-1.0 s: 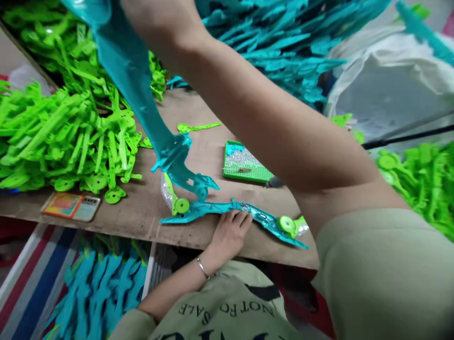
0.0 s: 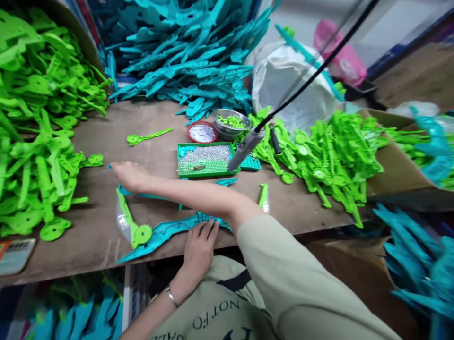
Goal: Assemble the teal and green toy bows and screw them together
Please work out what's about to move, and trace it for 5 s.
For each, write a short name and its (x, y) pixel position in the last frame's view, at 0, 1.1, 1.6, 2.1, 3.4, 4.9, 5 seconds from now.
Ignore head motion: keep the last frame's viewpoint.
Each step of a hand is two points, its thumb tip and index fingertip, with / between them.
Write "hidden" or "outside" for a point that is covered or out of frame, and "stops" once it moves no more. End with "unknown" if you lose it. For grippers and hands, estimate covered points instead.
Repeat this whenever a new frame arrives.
teal bow cover shell: (180, 194) (200, 198) stops
right hand: (120, 175)/(114, 175) (230, 124)/(229, 122) (227, 127)/(228, 123) (266, 152)/(265, 149) (243, 184)/(236, 186) (245, 130)/(240, 131) (244, 124)/(239, 125)

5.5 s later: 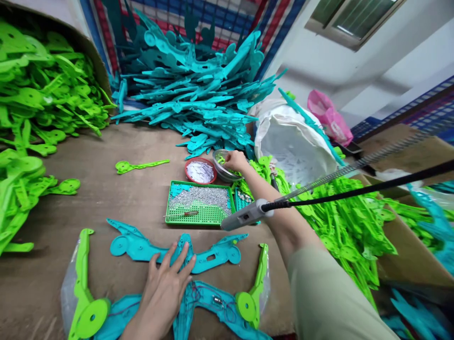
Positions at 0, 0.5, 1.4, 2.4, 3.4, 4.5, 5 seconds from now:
small green plastic insert: hidden (270, 228) (120, 230) hidden (119, 234) stops
left hand: (187, 271)/(198, 257) (187, 272)/(193, 258) (181, 274)/(190, 261) (182, 269)/(191, 263) (179, 273)/(191, 259) (50, 318)/(56, 284) (47, 329)/(56, 296)
right hand: (227, 165)/(224, 162) (270, 226)/(269, 228) (127, 228)/(122, 229) (129, 230)/(129, 232) (244, 263)/(223, 257) (255, 280)/(243, 271) (210, 303)/(207, 295)

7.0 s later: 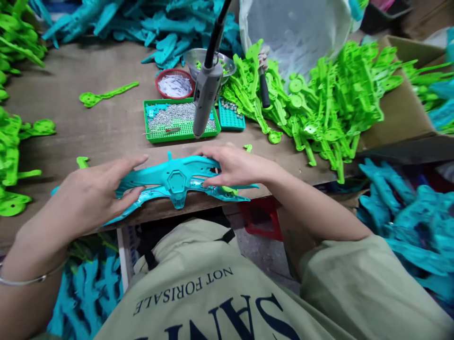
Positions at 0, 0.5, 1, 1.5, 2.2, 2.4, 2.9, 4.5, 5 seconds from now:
teal bow cover shell: (176, 176) (178, 178) (182, 183) (175, 188) (172, 192) (172, 192) (172, 193) (172, 192) (175, 189)
right hand: (204, 180)/(191, 162) (198, 185)/(191, 174) (200, 187)/(186, 168) (190, 187)/(183, 171) (186, 192)/(179, 171) (185, 191)/(177, 171) (188, 193)/(178, 174) (192, 183)/(185, 162) (251, 181)/(244, 182)

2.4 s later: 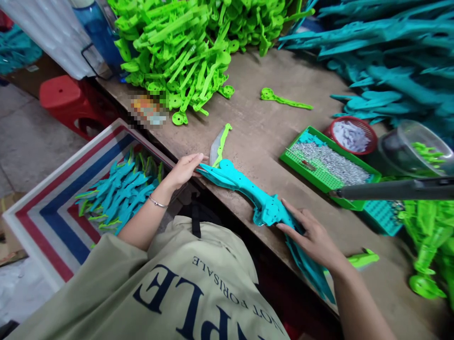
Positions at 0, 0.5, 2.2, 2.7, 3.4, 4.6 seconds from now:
teal bow cover shell: (270, 210) (269, 210) (270, 209) (260, 205) (271, 213) (265, 211)
teal bow base with green limbs: (265, 214) (265, 214) (265, 214) (261, 212) (273, 220) (266, 218)
left hand: (206, 152)/(210, 159) (210, 159)/(209, 170) (217, 170)/(217, 147) (279, 235)/(301, 226) (301, 255)/(338, 239) (276, 215)/(276, 203)
right hand: (279, 221)/(280, 197) (280, 224)/(279, 199) (304, 226)/(306, 202) (355, 291)/(337, 279) (339, 277)/(329, 261) (290, 243)/(279, 233)

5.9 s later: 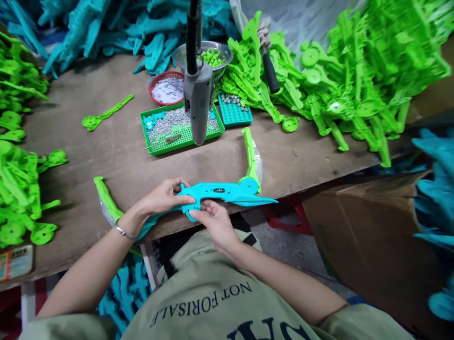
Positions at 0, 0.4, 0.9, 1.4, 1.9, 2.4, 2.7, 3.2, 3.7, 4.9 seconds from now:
teal bow cover shell: (189, 198) (191, 198) (188, 199) (187, 196) (184, 195) (180, 191) (182, 190) (183, 190) (182, 190) (193, 189)
teal bow base with green limbs: (189, 205) (191, 204) (188, 205) (188, 203) (185, 201) (180, 197) (181, 197) (183, 196) (182, 196) (192, 194)
left hand: (197, 201)/(192, 194) (203, 198)/(195, 191) (185, 208)/(187, 208) (192, 192)/(189, 202) (190, 200)/(191, 202) (237, 190)/(228, 194) (239, 190)/(228, 194) (239, 190)/(227, 192) (243, 195)/(230, 195) (244, 200)/(232, 199)
right hand: (186, 211)/(191, 200) (188, 206)/(191, 201) (186, 204)/(192, 199) (224, 188)/(216, 186) (212, 196)/(208, 192) (210, 176)/(212, 177) (270, 154)/(270, 155) (251, 182)/(247, 180) (245, 191)/(247, 182) (263, 205)/(254, 187)

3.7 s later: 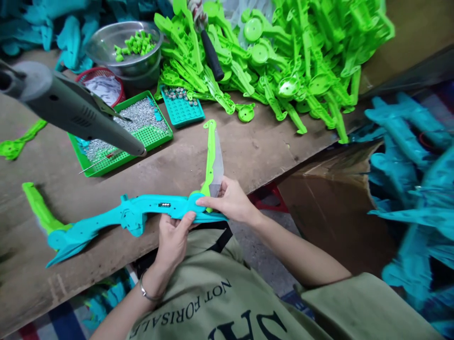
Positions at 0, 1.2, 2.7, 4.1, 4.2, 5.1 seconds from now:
teal bow cover shell: (131, 213) (151, 208) (140, 218) (144, 208) (145, 206) (124, 217)
teal bow base with green limbs: (132, 220) (152, 214) (140, 225) (150, 218) (150, 214) (128, 225)
left hand: (193, 209)/(186, 206) (195, 214)/(188, 210) (202, 213)/(193, 213) unknown
right hand: (192, 205)/(201, 189) (218, 213)/(200, 200) (213, 228)/(211, 230) (83, 232)/(118, 215) (88, 226)/(123, 212) (109, 221)/(138, 216)

